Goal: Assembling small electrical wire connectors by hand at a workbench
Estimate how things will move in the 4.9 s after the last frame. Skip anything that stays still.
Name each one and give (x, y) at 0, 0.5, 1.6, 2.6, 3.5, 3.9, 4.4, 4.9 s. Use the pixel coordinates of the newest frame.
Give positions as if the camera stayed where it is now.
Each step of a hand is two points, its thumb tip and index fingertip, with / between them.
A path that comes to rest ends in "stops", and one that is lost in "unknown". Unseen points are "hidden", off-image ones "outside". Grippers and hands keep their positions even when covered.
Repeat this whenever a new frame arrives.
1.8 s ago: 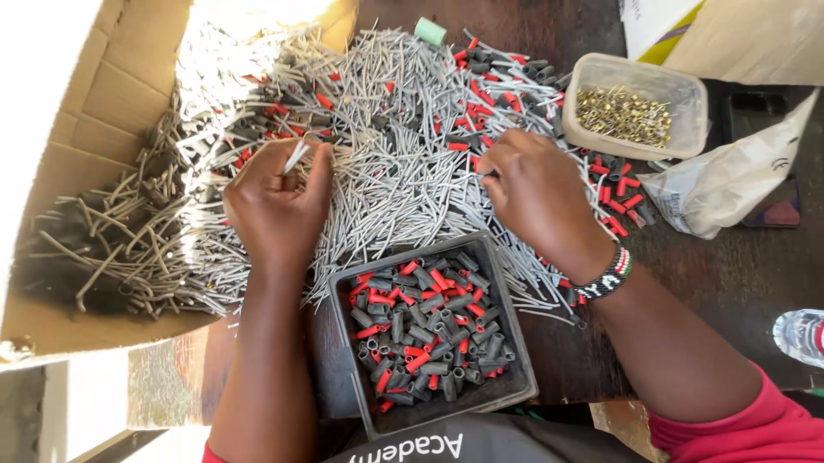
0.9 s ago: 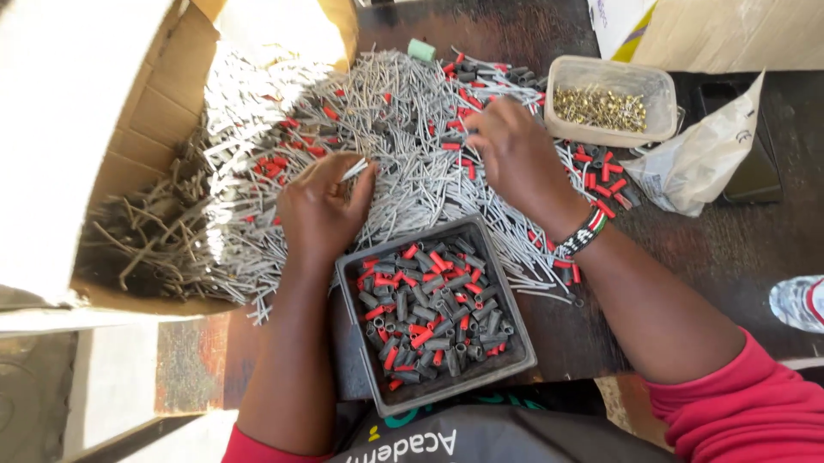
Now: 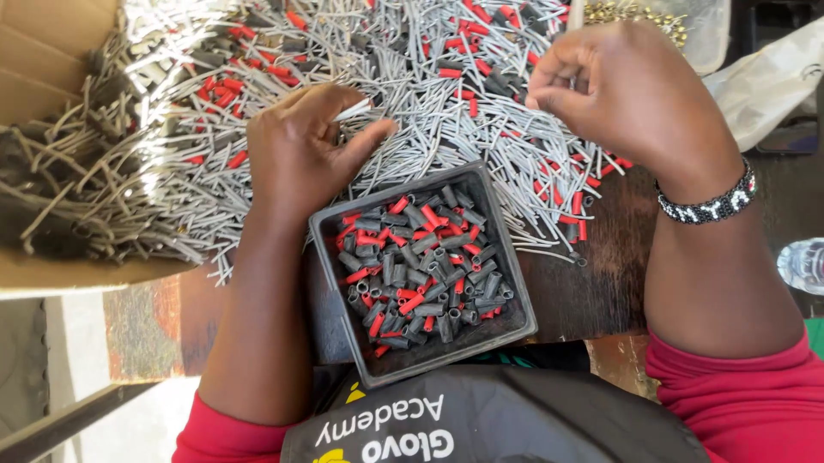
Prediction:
small bunch of grey wires: (353, 111) (374, 121) (368, 117) (365, 115) (362, 112) (364, 112) (361, 109) (324, 76)
handful of black and red sleeves: hidden hidden (491, 83) hidden (468, 38) (453, 55) (457, 70) (482, 17)
left hand: (394, 121)/(360, 106) (400, 132)/(382, 117) (388, 121)/(375, 113) (383, 118)/(370, 109) (377, 114)/(369, 104) (380, 114)/(372, 105) (378, 113)/(369, 104) (347, 86)/(331, 69)
right hand: (534, 97)/(537, 101) (523, 135)/(532, 138) (483, 91)/(491, 72) (518, 28)/outside (447, 36)/(436, 37) (419, 62)/(425, 46) (454, 65)/(458, 85) outside

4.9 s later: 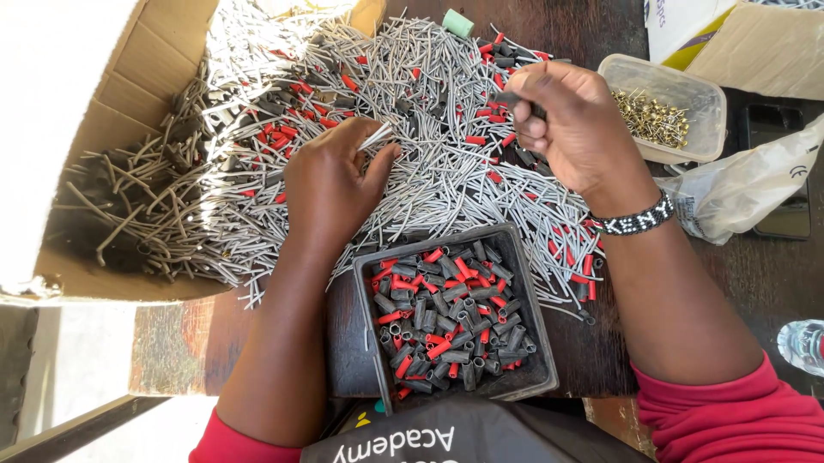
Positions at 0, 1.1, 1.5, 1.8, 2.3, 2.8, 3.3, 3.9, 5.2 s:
small bunch of grey wires: (376, 136) (409, 142) (407, 150) (413, 152) (420, 153) (410, 142) (412, 147) (415, 154) (377, 135)
handful of black and red sleeves: (518, 103) (509, 124) (512, 124) (515, 124) (552, 99) (526, 113) (500, 127) (481, 164) (502, 147)
left hand: (395, 146)/(382, 131) (412, 149)/(405, 136) (394, 158)/(409, 140) (400, 159)/(410, 140) (396, 161)/(407, 143) (402, 149)/(407, 132) (421, 143)/(423, 139) (449, 155)/(440, 152) (373, 143)/(379, 108)
right hand: (519, 81)/(510, 87) (499, 95)/(495, 111) (479, 143)/(471, 139) (481, 124)/(475, 119) (511, 111)/(523, 110) (517, 156)/(520, 159) (481, 125)/(479, 122) (468, 147)/(445, 136) (501, 125)/(480, 140)

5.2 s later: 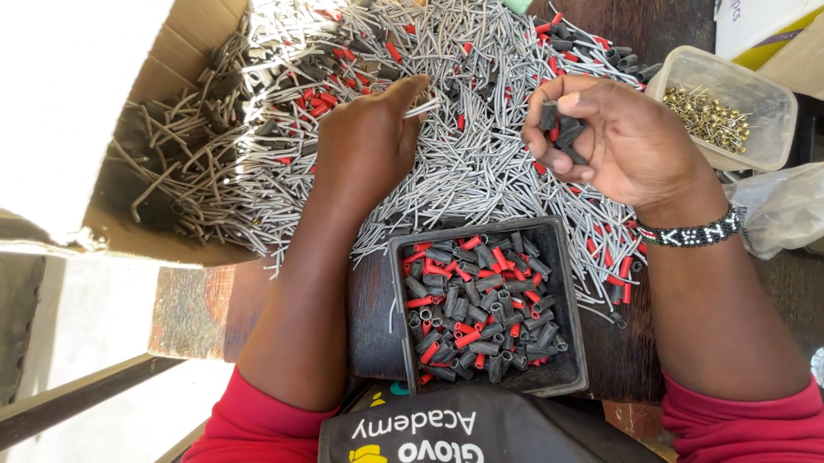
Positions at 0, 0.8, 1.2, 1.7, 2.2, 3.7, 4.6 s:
small bunch of grey wires: (421, 108) (467, 130) (466, 131) (442, 104) (457, 93) outside hidden
handful of black and red sleeves: (561, 131) (535, 135) (543, 151) (559, 126) (553, 144) hidden (499, 259)
left hand: (416, 116)/(425, 80) (482, 132)/(477, 119) (473, 133)/(469, 128) (450, 117)/(466, 85) (449, 106)/(478, 87) (473, 116)/(476, 99) (439, 144)/(447, 138)
right hand: (565, 106)/(537, 122) (494, 129)/(495, 148) (511, 115)/(497, 123) (553, 92)/(535, 100) (528, 103)/(508, 103) outside (501, 237)/(463, 247)

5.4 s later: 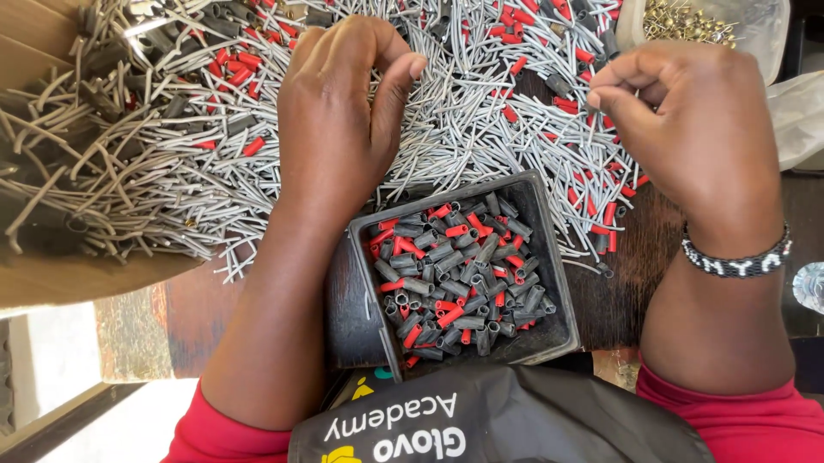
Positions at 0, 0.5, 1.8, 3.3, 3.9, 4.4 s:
handful of black and red sleeves: hidden (594, 113) (599, 80) (583, 66) (585, 73) (579, 136)
left hand: (415, 51)/(395, 69) (432, 62)/(402, 84) (449, 82)/(445, 90) (222, 155)/(241, 156) (292, 120)/(288, 131) (384, 46)/(382, 17)
right hand: (599, 93)/(594, 98) (594, 119)/(587, 110) (564, 77)/(559, 77) (535, 57)/(525, 57) (536, 70)/(520, 70) (551, 82)/(536, 110)

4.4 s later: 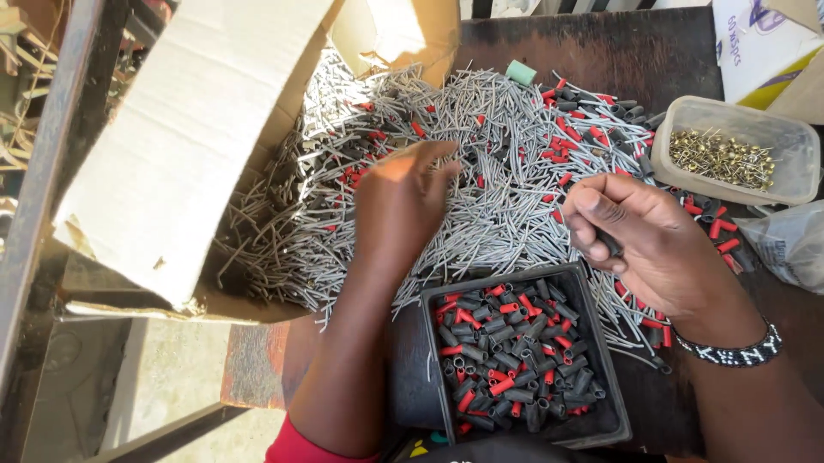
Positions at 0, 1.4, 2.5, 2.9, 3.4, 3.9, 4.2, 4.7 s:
handful of black and red sleeves: (605, 239) (582, 229) (568, 246) (560, 239) (563, 240) (550, 245) (553, 246) (535, 314)
left hand: (459, 173)/(458, 154) (400, 154)/(406, 148) (544, 225)/(539, 208) (312, 206)/(316, 211) (324, 197)/(325, 194) (532, 218)/(550, 207) (496, 193)/(516, 174) (486, 203)/(500, 223)
right hand: (580, 200)/(570, 218) (577, 206)/(548, 208) (565, 212)/(528, 204) (559, 216)/(537, 214) (561, 215)/(540, 213) (556, 218)/(520, 207) (552, 226)/(537, 224) (562, 262)/(532, 252)

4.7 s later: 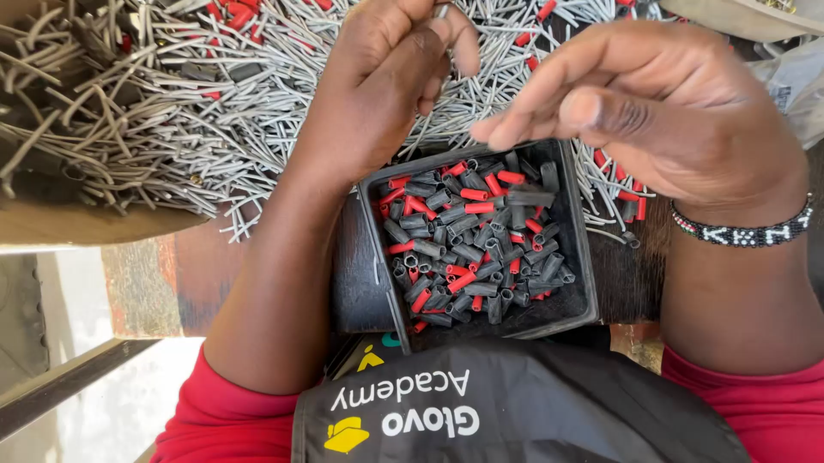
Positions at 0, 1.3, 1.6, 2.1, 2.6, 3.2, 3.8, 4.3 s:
single grey wire: hidden (516, 74) outside outside hidden hidden hidden hidden
red plastic sleeve: hidden hidden hidden hidden hidden hidden (552, 63) outside
left hand: (451, 18)/(470, 59) (485, 38)/(501, 27) (508, 41)/(544, 6) (414, 38)/outside (404, 55)/(403, 5) (377, 19)/(386, 2) (385, 21)/outside (426, 46)/(413, 15)
right hand: (571, 111)/(518, 104) (557, 51)/(535, 60) (507, 43)/(448, 14) outside outside (529, 27)/(525, 25) (567, 38)/(554, 44) outside

